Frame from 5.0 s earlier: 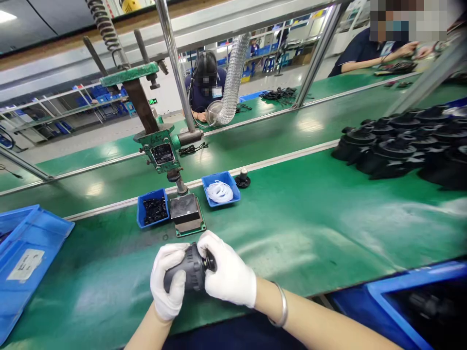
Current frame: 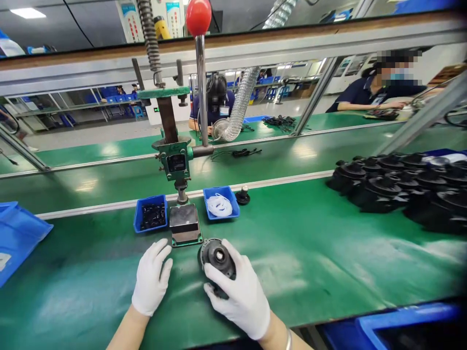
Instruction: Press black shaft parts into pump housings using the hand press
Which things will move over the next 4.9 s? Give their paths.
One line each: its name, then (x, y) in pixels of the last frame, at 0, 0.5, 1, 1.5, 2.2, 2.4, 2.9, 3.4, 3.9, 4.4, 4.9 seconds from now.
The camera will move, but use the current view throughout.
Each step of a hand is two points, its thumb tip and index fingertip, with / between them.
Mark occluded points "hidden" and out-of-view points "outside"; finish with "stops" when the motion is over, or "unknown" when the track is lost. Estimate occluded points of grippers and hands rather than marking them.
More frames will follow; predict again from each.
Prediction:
black pump housing: (217, 265) (217, 265) (219, 262) (216, 265) (202, 269) stops
black impeller rotor shaft: (219, 256) (217, 256) (217, 256) (214, 255) (203, 262) stops
white gasket ring: hidden hidden hidden hidden hidden hidden hidden hidden (225, 191) (205, 258) hidden
left hand: (168, 263)/(170, 251) (182, 204)/(174, 191) unknown
right hand: (215, 283)/(203, 267) (218, 284)/(207, 266) (221, 285)/(209, 265) (218, 283)/(206, 265) (213, 263)/(209, 239) (243, 246)/(230, 245) (232, 244)/(223, 239) (231, 201)/(230, 200) (229, 198)/(227, 199) (215, 257)/(209, 254) (213, 288)/(221, 281)

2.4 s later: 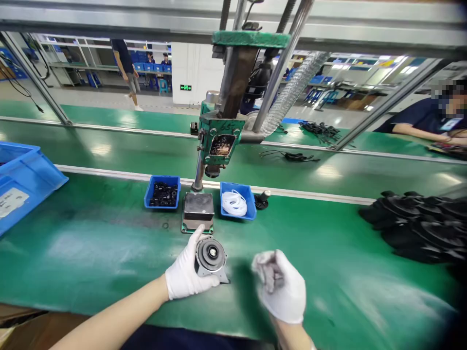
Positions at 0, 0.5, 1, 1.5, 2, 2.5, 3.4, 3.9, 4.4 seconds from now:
white gasket ring: hidden hidden hidden (247, 186) (213, 249) hidden hidden hidden hidden
left hand: (219, 281)/(203, 223) (217, 278)/(202, 225) (216, 274)/(202, 228) (215, 278)/(200, 227) (202, 251)/(203, 250) (194, 272)/(199, 263) (215, 270)/(202, 223) unknown
right hand: (259, 250)/(243, 244) (247, 244)/(236, 236) (251, 199)/(249, 197) (250, 195)/(247, 195) (224, 251)/(219, 246) (216, 279)/(225, 276) (284, 263)/(262, 275) outside outside/(459, 345)

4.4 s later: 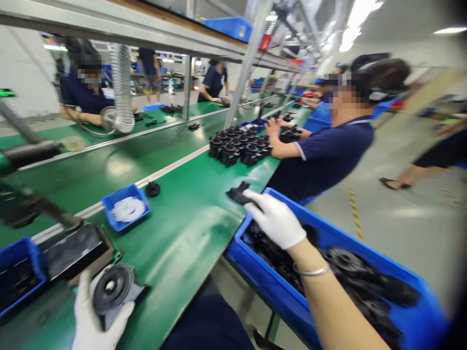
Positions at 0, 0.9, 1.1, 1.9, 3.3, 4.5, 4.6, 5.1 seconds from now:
black pump housing: (115, 292) (111, 297) (113, 294) (108, 301) (54, 251) (50, 246) (44, 245) (126, 289)
black pump cover: (241, 193) (152, 256) (145, 258) (106, 285) (48, 238) (50, 232) (46, 234) (129, 278)
press lever with red knob: (11, 115) (11, 115) (11, 115) hidden hidden hidden hidden outside
left hand: (125, 300)/(84, 275) (118, 316)/(80, 279) (120, 322)/(85, 278) (126, 322)/(99, 271) (70, 257)/(40, 225) (69, 250)/(38, 226) (67, 250)/(36, 227) (128, 307)/(123, 267)
right hand: (245, 208)/(240, 199) (150, 260)/(154, 234) (144, 258)/(142, 243) (101, 288)/(96, 269) unknown

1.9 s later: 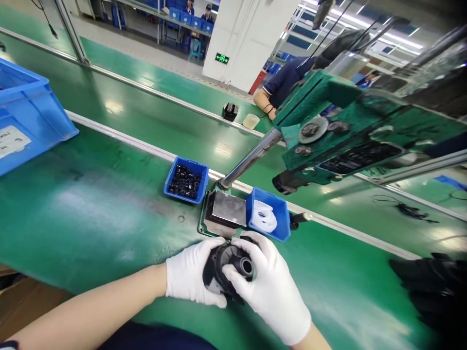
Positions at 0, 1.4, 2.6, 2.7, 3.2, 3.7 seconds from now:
black pump housing: (217, 270) (246, 212) (236, 199) (235, 195) (228, 279) (271, 294)
black pump cover: (235, 267) (252, 200) (244, 190) (242, 189) (250, 288) (282, 288)
left hand: (220, 308)/(224, 240) (249, 228)/(255, 185) (244, 216)/(240, 177) (244, 216)/(237, 176) (225, 297)/(234, 257) (246, 298)/(271, 260)

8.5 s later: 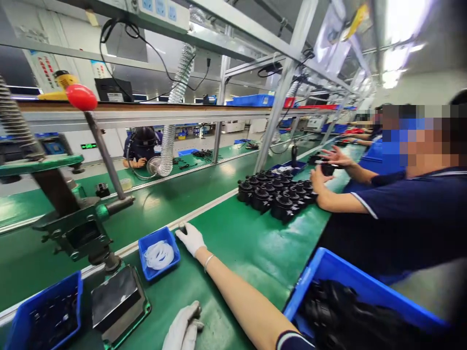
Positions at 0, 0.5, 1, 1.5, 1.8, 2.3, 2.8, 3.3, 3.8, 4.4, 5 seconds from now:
black impeller rotor shaft: (182, 229) (160, 304) (145, 318) (144, 319) (144, 320) (144, 320) (150, 330) outside (147, 329) (150, 325) (151, 316)
right hand: (177, 234)/(179, 228) (161, 299)/(162, 288) (139, 348)/(136, 303) (152, 305)/(145, 290) (153, 303)/(147, 293) (155, 304)/(153, 293) (155, 336)/(153, 317) outside (155, 325)/(157, 312) (160, 325)/(157, 313) (162, 318)/(159, 305)

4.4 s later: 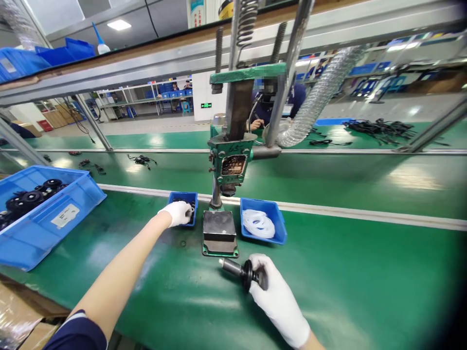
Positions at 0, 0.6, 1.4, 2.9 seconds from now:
black impeller rotor shaft: (244, 273) (248, 269) (283, 259) (257, 271)
left hand: (191, 221)/(189, 217) (189, 220)/(186, 216) (291, 294)/(282, 291) (228, 246)/(230, 254)
right hand: (253, 282)/(253, 271) (259, 281)/(258, 268) (288, 272)/(300, 264) (270, 286)/(273, 274)

